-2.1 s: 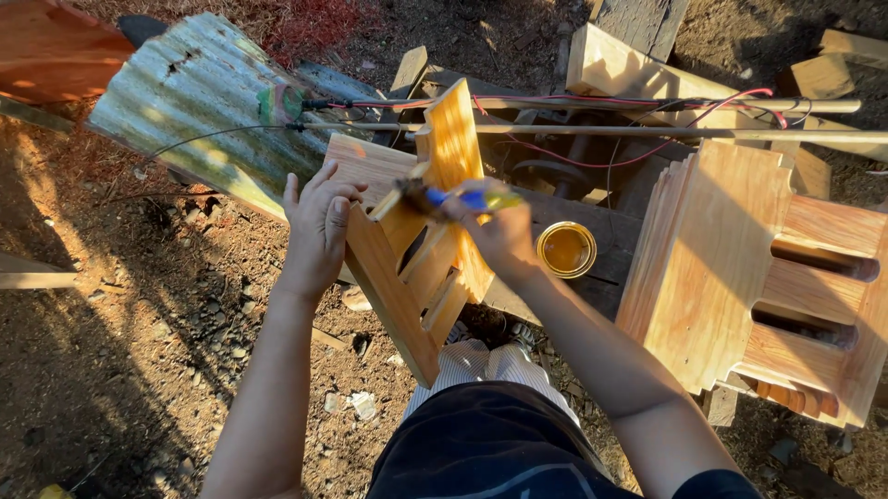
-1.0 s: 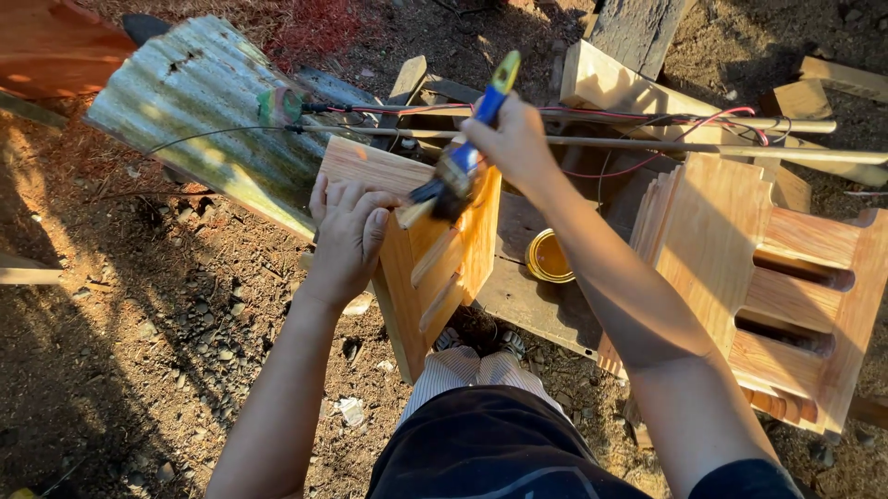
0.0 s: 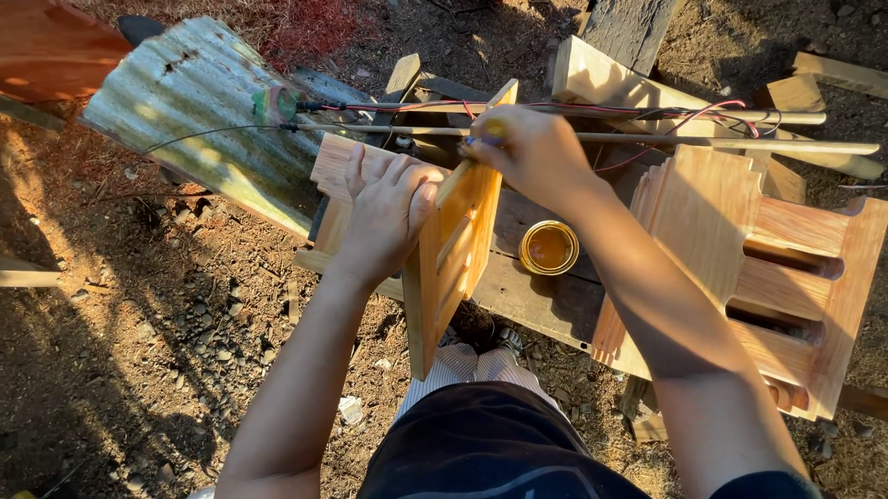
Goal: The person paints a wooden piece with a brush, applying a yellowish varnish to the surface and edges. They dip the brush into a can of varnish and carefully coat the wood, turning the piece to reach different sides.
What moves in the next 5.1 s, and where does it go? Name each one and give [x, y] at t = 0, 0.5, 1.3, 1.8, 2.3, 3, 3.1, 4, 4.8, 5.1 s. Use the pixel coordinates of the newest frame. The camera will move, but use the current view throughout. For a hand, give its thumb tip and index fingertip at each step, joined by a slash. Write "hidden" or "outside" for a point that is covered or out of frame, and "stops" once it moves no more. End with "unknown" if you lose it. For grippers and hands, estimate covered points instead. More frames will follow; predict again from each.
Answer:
slatted wooden piece: [452, 238] [450, 239] [450, 236] [452, 231] [448, 224] [454, 222] [452, 223] stops
blue-handled paintbrush: [481, 139] [519, 101] [511, 201] [498, 198] [521, 209] [527, 198] [522, 238] [492, 272] [506, 258] [518, 254]
left hand: [429, 184]/[435, 177] [414, 178]/[420, 178] [412, 145]/[422, 155] [416, 135]/[425, 147] [410, 109]/[419, 127] [413, 109]/[423, 126] [411, 109]/[422, 125] [397, 111]/[409, 130] [393, 113]/[404, 129] [378, 115]/[398, 132]
right hand: [475, 149]/[482, 127] [513, 109]/[525, 96] [513, 211]/[511, 194] [505, 210]/[499, 198] [534, 221]/[527, 216] [526, 206]/[527, 197] [514, 244]/[515, 240] [493, 293]/[491, 282] [511, 266]/[515, 255] [522, 263]/[527, 255]

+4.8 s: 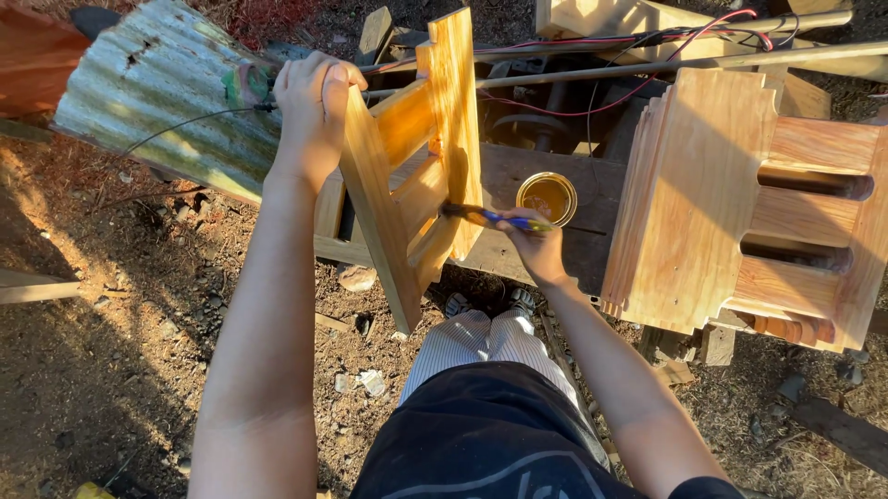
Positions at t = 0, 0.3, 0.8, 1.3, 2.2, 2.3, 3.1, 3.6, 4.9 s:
slatted wooden piece: [415, 189] [418, 190] [413, 190] [413, 188] [416, 182] [416, 182] [430, 178] [425, 180] [408, 181]
blue-handled paintbrush: [494, 219] [505, 213] [494, 194] [554, 232] [562, 189] [562, 189] [564, 198] [584, 218] [484, 200]
left hand: [338, 74]/[357, 91] [321, 78]/[350, 95] [313, 79]/[348, 97] [299, 77]/[328, 94] [314, 86]/[345, 97] [316, 85]/[346, 96] [345, 79]/[375, 81] [323, 78]/[361, 85] [295, 110]/[335, 107]
right hand: [500, 227]/[504, 214] [510, 222]/[516, 213] [501, 197]/[505, 191] [562, 233]/[567, 227] [558, 180]/[563, 180] [557, 184]/[564, 184] [559, 195]/[563, 194] [609, 217]/[610, 218] [499, 198]/[506, 193]

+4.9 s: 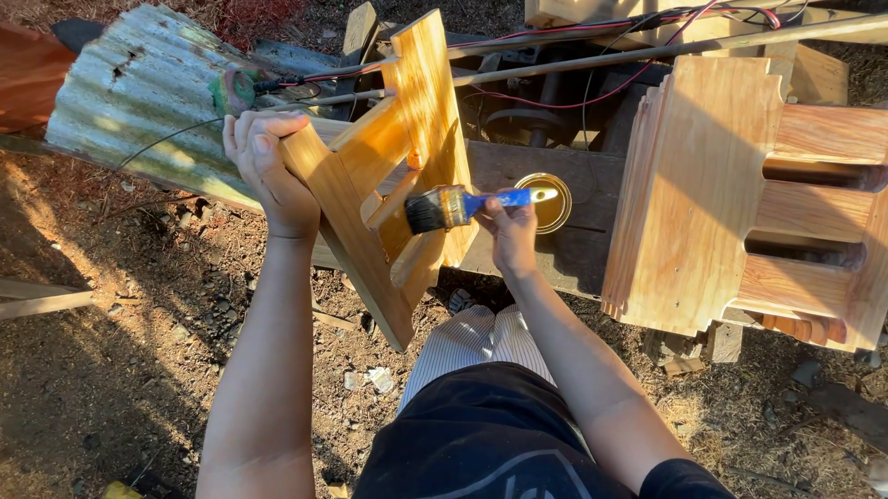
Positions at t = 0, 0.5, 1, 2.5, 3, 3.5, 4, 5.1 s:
blue-handled paintbrush: [475, 204] [445, 260] [462, 245] [488, 148] [478, 173] [492, 135] [480, 136] [498, 162]
left hand: [261, 136]/[305, 126] [265, 118]/[308, 110] [259, 111]/[310, 109] [272, 126]/[318, 129] [262, 123]/[307, 124] [274, 127]/[317, 127] [274, 117]/[318, 118] [283, 141]/[326, 141]
right hand: [490, 201]/[498, 194] [449, 275]/[456, 266] [470, 258]/[482, 247] [510, 148]/[523, 143] [500, 178]/[512, 174] [508, 139]/[523, 131] [486, 138]/[499, 132] [508, 147]/[523, 138]

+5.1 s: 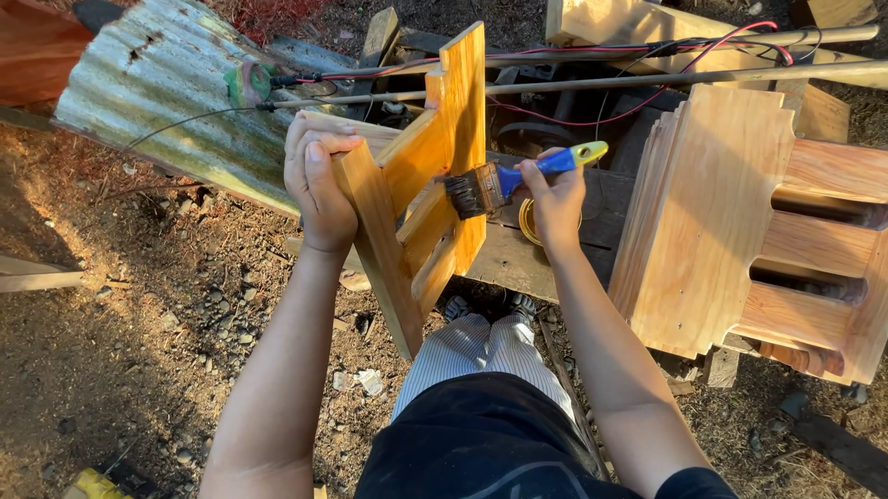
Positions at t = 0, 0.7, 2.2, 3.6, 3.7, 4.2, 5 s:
slatted wooden piece: [419, 211] [401, 204] [394, 208] [388, 208] [388, 210] [394, 208] [411, 206]
blue-handled paintbrush: [516, 177] [478, 248] [494, 250] [495, 255] [505, 244] [495, 260] [469, 238]
left hand: [313, 144]/[354, 147] [277, 125]/[317, 130] [253, 124]/[289, 130] [230, 129]/[269, 136] [233, 130]/[272, 138] [240, 126]/[277, 133] [293, 123]/[327, 131]
right hand: [528, 163]/[543, 156] [482, 255]/[492, 249] [494, 250]/[501, 243] [497, 255]/[507, 245] [510, 244]/[517, 238] [495, 260]/[504, 256] [477, 214]/[493, 210]

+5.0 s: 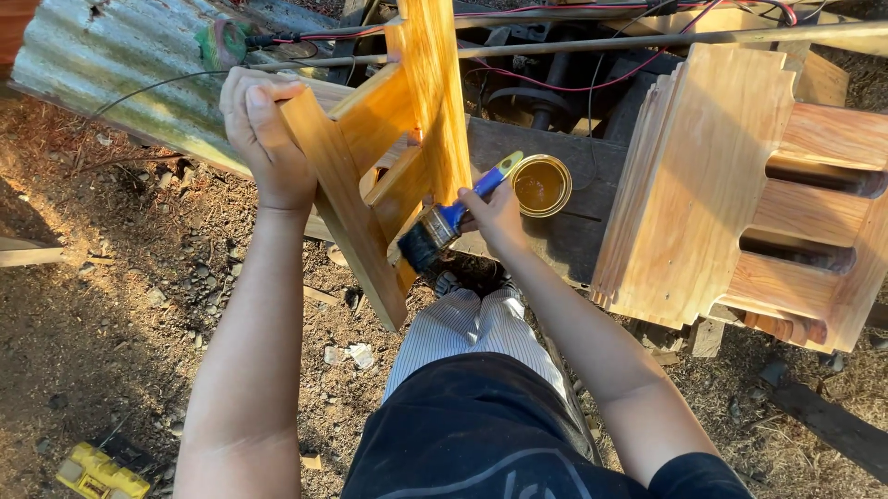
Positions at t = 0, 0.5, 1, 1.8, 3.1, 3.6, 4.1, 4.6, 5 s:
slatted wooden piece: [390, 180] [389, 179] [393, 176] [392, 174] [370, 180] [365, 181] [361, 180] [378, 189] [380, 194]
blue-handled paintbrush: [455, 213] [456, 220] [459, 224] [469, 223] [501, 236] [455, 221] [405, 201] [407, 126] [432, 126]
left hand: [255, 88]/[295, 98] [258, 89]/[297, 98] [274, 74]/[311, 84] [275, 77]/[313, 84] [198, 91]/[241, 100] [200, 104]/[251, 107] [198, 113]/[244, 113] [232, 124]/[274, 121] [234, 120]/[268, 131]
right hand: [463, 188]/[479, 184] [464, 197]/[479, 194] [459, 233]/[464, 221] [470, 232]/[480, 223] [510, 234]/[520, 230] [471, 232]/[486, 221] [417, 211]/[432, 195] [421, 122]/[441, 101] [460, 116]/[474, 97]

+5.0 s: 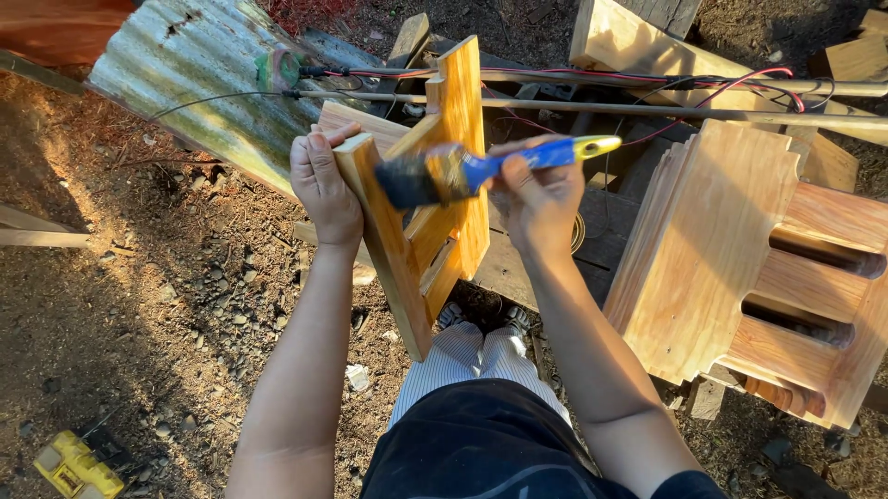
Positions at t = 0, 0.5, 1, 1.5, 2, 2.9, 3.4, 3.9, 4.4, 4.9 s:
slatted wooden piece: [425, 219] [425, 210] [432, 212] [432, 219] [428, 222] [435, 224] [440, 226] [449, 214] [444, 213] [445, 190]
blue-handled paintbrush: [486, 166] [505, 131] [495, 109] [414, 93] [427, 93] [476, 147] [475, 148] [504, 129] [495, 189] [476, 300]
left hand: [311, 137]/[336, 150] [315, 140]/[343, 146] [318, 141]/[342, 154] [310, 174]/[334, 183] [305, 192]/[328, 197] [317, 185]/[339, 193] [329, 186]/[350, 193] [351, 154]/[368, 163] [362, 96]/[374, 104] [353, 72]/[368, 82]
right hand: [513, 162]/[527, 147] [541, 126]/[555, 113] [520, 89]/[534, 92] [410, 56]/[427, 46] [440, 44]/[456, 47] [505, 124]/[520, 126] [494, 118]/[512, 111] [526, 106]/[546, 107] [513, 190]/[528, 188] [489, 293]/[496, 286]

